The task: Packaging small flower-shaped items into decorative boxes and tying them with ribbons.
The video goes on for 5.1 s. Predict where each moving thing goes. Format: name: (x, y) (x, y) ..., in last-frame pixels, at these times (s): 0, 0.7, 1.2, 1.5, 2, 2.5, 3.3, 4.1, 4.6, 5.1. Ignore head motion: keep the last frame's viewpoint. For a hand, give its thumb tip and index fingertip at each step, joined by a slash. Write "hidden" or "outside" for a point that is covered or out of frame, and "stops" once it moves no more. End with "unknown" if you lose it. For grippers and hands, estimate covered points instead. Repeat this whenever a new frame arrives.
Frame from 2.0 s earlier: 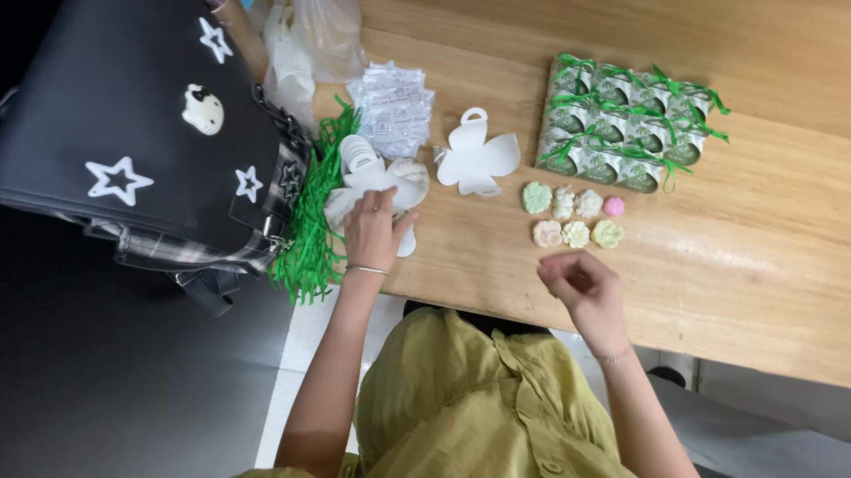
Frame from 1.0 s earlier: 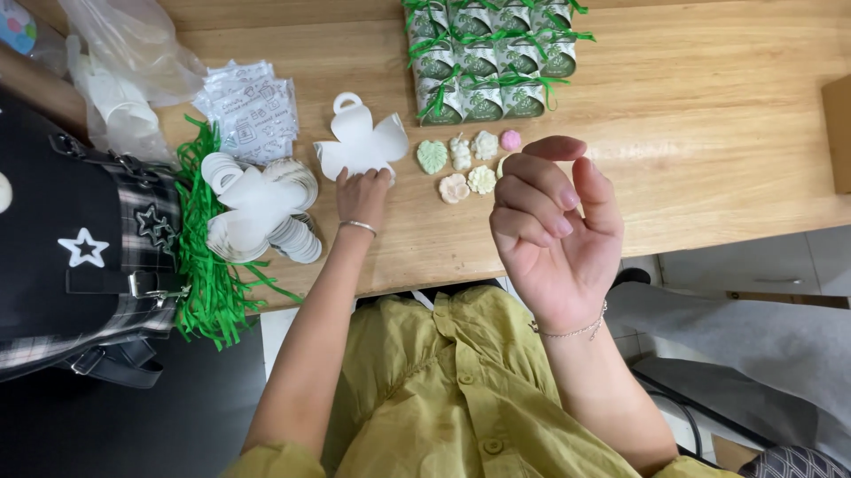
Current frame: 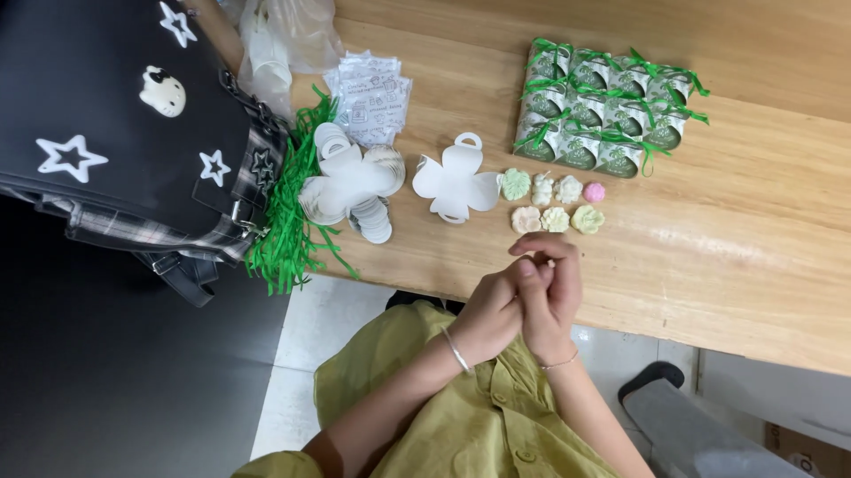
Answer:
left hand: (537, 278)/(540, 278) (587, 281)/(597, 270) (596, 291)/(592, 273) (602, 298)/(590, 279) (617, 306)/(606, 285) (625, 307)/(614, 284) (630, 318)/(624, 291) (617, 304)/(613, 296) (607, 279)/(599, 283) (595, 271)/(598, 261)
right hand: (526, 265)/(529, 250) (661, 218)/(640, 205) (655, 216)/(628, 203) (673, 219)/(630, 203) (678, 219)/(641, 204) (664, 215)/(632, 199) (660, 215)/(632, 199) (658, 213)/(634, 210) (640, 210)/(614, 190) (652, 209)/(629, 194)

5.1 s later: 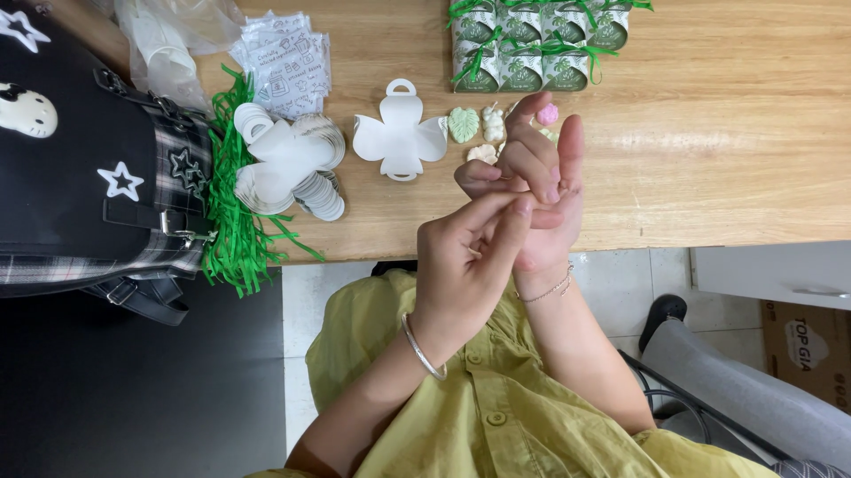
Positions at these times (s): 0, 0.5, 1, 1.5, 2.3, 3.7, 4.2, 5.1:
petal-shaped folding gift box, white inside and green outside: (400, 135) (400, 135) (400, 135) (405, 148) (413, 199) (401, 157) stops
left hand: (525, 207)/(529, 194) (526, 241)/(512, 227) (518, 236)/(498, 218) (392, 298)/(370, 286) (330, 115)/(332, 117) (524, 197)/(512, 165) (506, 195)/(509, 166) (512, 215)/(506, 186)
right hand: (580, 120)/(548, 109) (572, 128)/(548, 120) (574, 140)/(536, 128) (421, 204)/(405, 176) (452, 234)/(450, 221) (581, 134)/(556, 127) (582, 134)/(554, 131) (597, 140)/(560, 141)

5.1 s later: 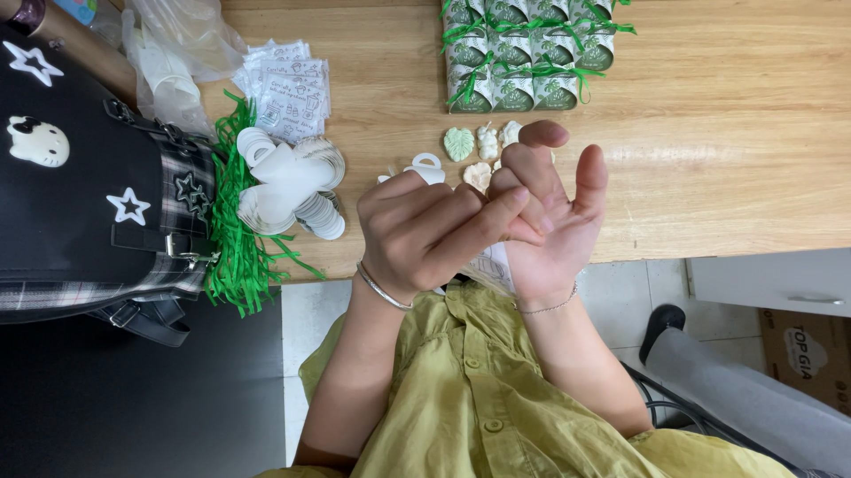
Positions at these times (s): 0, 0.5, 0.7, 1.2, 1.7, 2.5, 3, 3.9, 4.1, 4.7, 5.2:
small printed plastic pouch: (488, 264) (458, 243) (433, 214) (438, 230) (444, 237) (454, 191) (439, 204) (436, 236) (417, 235) (408, 238) (408, 239)
peach flower-shaped candle: (477, 175) (477, 175) (477, 175) (477, 175) (477, 175) (477, 175) (477, 175) (477, 175) (477, 175) (487, 171) (503, 150)
left hand: (523, 222)/(517, 195) (508, 202)/(480, 187) (450, 155)/(404, 123) (446, 219)/(418, 151) (455, 241)/(451, 206) (457, 207)/(450, 202) (465, 225)/(466, 213) (440, 269)/(424, 205) (436, 257)/(401, 198) (423, 259)/(390, 204) (423, 259)/(390, 205)
right hand: (600, 150)/(565, 152) (531, 155)/(521, 160) (508, 148)/(504, 124) (450, 221)/(446, 188) (461, 209)/(456, 196) (463, 189)/(473, 183) (455, 211)/(449, 198) (473, 213)/(470, 208) (498, 202)/(502, 169) (475, 193)/(492, 160) (495, 171)/(516, 126)

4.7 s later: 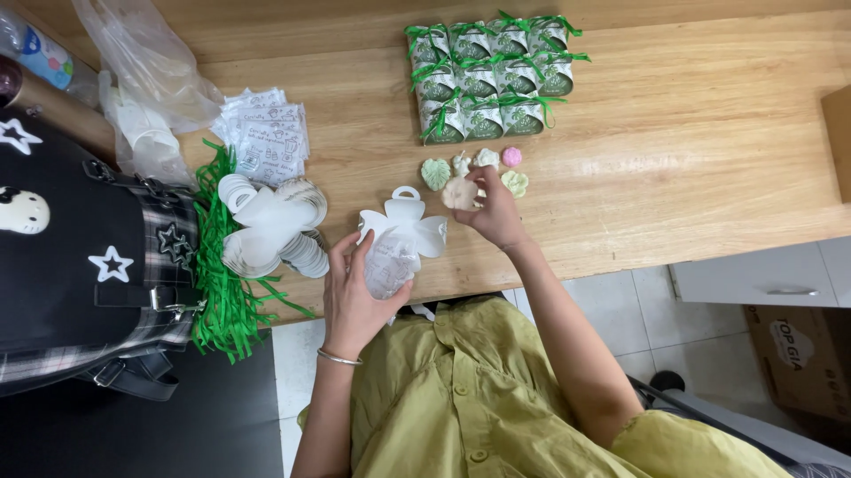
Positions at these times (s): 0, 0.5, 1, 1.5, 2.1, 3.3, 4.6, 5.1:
small printed plastic pouch: (390, 264) (390, 265) (391, 267) (391, 268) (389, 269) (409, 251) (397, 229) (389, 229)
peach flower-shaped candle: (460, 194) (473, 174) (469, 168) (485, 178) (460, 188) (411, 231) (407, 229) (396, 230)
left hand: (406, 284)/(369, 232) (406, 284)/(370, 233) (406, 286)/(371, 235) (407, 287)/(373, 237) (406, 290)/(371, 235) (422, 273)/(389, 194) (390, 239)/(319, 196) (393, 237)/(387, 216)
right hand: (454, 214)/(467, 181) (470, 192)/(486, 148) (499, 169)/(484, 141) (528, 163)/(482, 153) (492, 181)/(471, 149) (419, 246)/(421, 209) (435, 218)/(423, 214) (428, 220)/(420, 210)

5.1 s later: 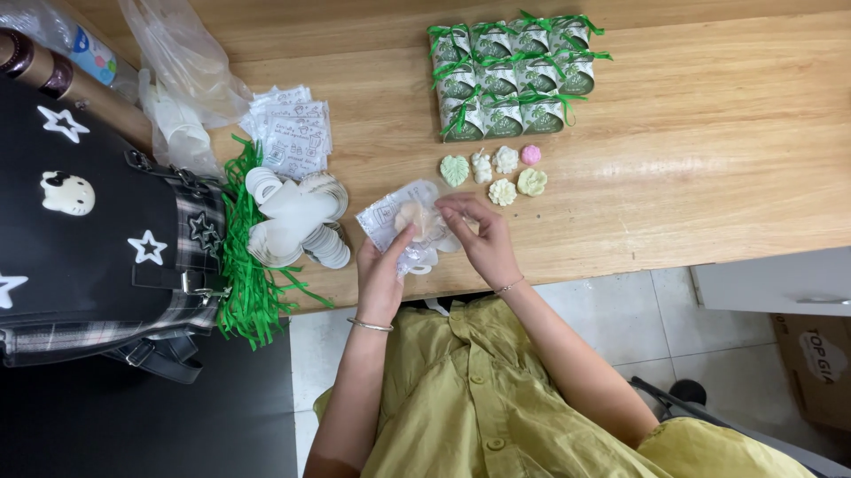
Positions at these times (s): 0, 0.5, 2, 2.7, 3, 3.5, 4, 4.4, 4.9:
small printed plastic pouch: (406, 223) (422, 241) (427, 243) (427, 222) (419, 200) (437, 178) (473, 193) (465, 221) (453, 248)
peach flower-shaped candle: (414, 220) (413, 241) (425, 254) (429, 237) (419, 216) (436, 192) (474, 204) (465, 230) (450, 252)
left hand: (410, 231)/(404, 211) (429, 245)/(428, 225) (410, 239)/(407, 230) (429, 223)/(398, 174) (420, 198)/(413, 178) (431, 179)/(422, 152) (483, 226)/(464, 149) (470, 239)/(459, 194) (453, 258)/(439, 238)
right hand: (444, 214)/(437, 205) (448, 223)/(440, 209) (454, 227)/(450, 221) (462, 199)/(458, 201) (457, 176)/(455, 179) (476, 162)/(475, 162) (508, 177)/(505, 179) (497, 199)/(494, 188) (485, 221)/(481, 214)

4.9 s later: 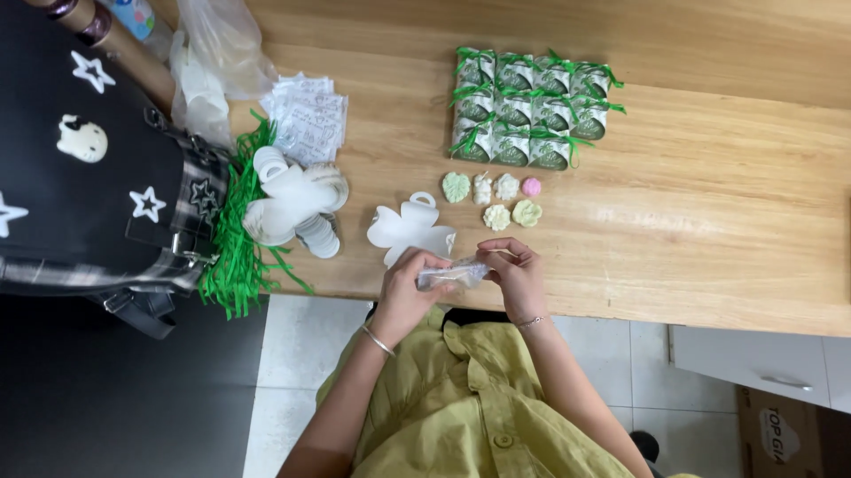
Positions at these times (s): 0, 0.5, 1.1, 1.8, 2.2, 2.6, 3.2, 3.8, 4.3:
petal-shaped folding gift box, white inside and green outside: (411, 232) (411, 232) (416, 260) (430, 277) (430, 277) (430, 275) (436, 274) (432, 286) (429, 284)
small printed plastic pouch: (452, 276) (450, 266) (427, 252) (439, 276) (440, 276) (435, 274) (434, 277) hidden hidden
peach flower-shaped candle: (448, 280) (445, 262) (442, 271) (439, 280) (437, 279) hidden hidden hidden hidden
left hand: (451, 287)/(440, 265) (449, 277)/(454, 265) (390, 266)/(388, 249) (420, 314)/(402, 303) (421, 266)/(400, 242) (437, 274)/(414, 247) (433, 272)/(419, 251) (421, 287)/(415, 256) (431, 289)/(420, 257)
right hand: (487, 255)/(484, 248) (468, 261)/(459, 254) (423, 253)/(432, 238) (438, 273)/(444, 255) (434, 274)/(445, 251) (433, 271)/(451, 263) (462, 293)/(448, 282) (437, 282)/(433, 273) (439, 276)/(433, 262)

